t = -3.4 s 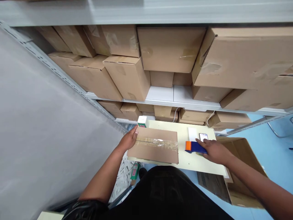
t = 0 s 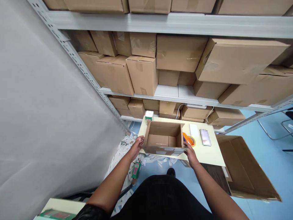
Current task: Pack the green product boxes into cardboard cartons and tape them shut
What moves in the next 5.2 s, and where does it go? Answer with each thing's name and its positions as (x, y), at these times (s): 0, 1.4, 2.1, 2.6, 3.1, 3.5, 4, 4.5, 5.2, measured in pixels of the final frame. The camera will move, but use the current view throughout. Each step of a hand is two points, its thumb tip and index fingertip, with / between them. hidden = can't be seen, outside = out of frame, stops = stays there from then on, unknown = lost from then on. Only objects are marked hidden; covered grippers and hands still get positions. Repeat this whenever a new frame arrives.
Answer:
cardboard carton with white labels: (164, 138) (168, 143) (159, 163) outside outside outside outside outside outside
left hand: (140, 138)/(144, 136) (146, 146)/(147, 143) (134, 202)/(137, 192) unknown
right hand: (185, 148)/(182, 143) (186, 151)/(186, 147) (177, 148)/(176, 145) outside/(130, 206) outside outside outside outside outside

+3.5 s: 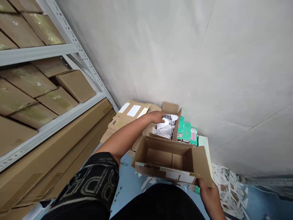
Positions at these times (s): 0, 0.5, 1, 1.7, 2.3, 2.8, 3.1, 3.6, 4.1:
cardboard carton with white labels: (170, 159) (167, 157) (167, 161) (204, 204) outside outside outside outside outside
small crumpled white paper: hidden (166, 125) (161, 135) (195, 195) outside outside outside outside outside
left hand: (164, 123)/(166, 118) (163, 126)/(164, 123) (153, 136)/(157, 135) (172, 166)/(175, 154) outside outside outside outside outside
right hand: (199, 176)/(197, 177) (195, 172)/(195, 172) (193, 181)/(193, 182) outside unknown

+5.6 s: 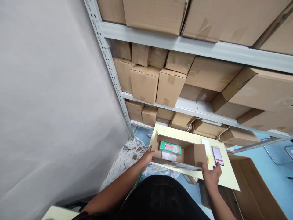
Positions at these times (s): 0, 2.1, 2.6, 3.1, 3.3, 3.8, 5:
cardboard carton with white labels: (178, 153) hidden outside outside outside outside hidden
green product box: (170, 148) hidden outside outside outside outside hidden
small crumpled white paper: (169, 156) hidden outside outside outside hidden hidden

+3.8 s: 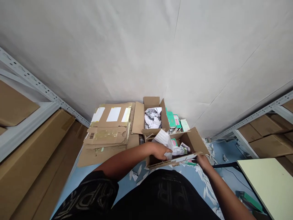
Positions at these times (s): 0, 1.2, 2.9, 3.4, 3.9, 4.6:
cardboard carton with white labels: (176, 150) (187, 149) outside outside outside outside
green product box: (174, 144) (200, 142) outside outside outside hidden
large wad of white packing paper: (168, 145) (180, 148) outside outside outside hidden
left hand: (168, 159)/(172, 153) (175, 154)/(170, 150) (290, 156)/(290, 156) outside outside outside
right hand: (193, 153)/(191, 152) (212, 151)/(207, 150) outside outside outside outside

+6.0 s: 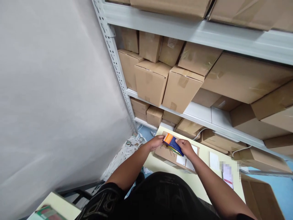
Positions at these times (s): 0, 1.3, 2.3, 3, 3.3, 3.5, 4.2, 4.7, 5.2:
blue and orange tape dispenser: (173, 144) (177, 147) (178, 144) (176, 142) (172, 143) (173, 145) (173, 146) (174, 146) (192, 152)
left hand: (168, 139)/(168, 140) (157, 139)/(157, 141) (185, 155)/(183, 157) (183, 153)/(182, 156) (186, 154)/(185, 155) (184, 160)/(184, 161) (163, 137)/(165, 136) (163, 138)/(164, 136) (165, 138)/(165, 136)
right hand: (175, 140)/(180, 147) (176, 140)/(182, 147) (177, 140)/(182, 144) (180, 148)/(181, 141) (176, 151)/(177, 142) (175, 151)/(176, 144) (176, 153)/(177, 145) (181, 152)/(180, 146) (199, 159)/(197, 152)

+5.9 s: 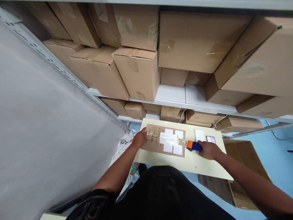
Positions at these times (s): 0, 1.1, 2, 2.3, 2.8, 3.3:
cardboard carton with white labels: (164, 141) (163, 140) (162, 145) (162, 145) (159, 144) (160, 144)
blue and orange tape dispenser: (194, 146) (193, 149) (189, 148) (197, 153) (193, 173) (200, 179)
left hand: (146, 130)/(147, 128) (142, 151)/(145, 138) (139, 143)/(140, 142) (133, 148)/(135, 146) (189, 157)/(185, 160) (192, 155)/(188, 157)
right hand: (201, 151)/(199, 146) (180, 157)/(182, 145) (188, 153)/(189, 152) (197, 157)/(194, 158) (198, 174)/(200, 183) (203, 176)/(206, 186)

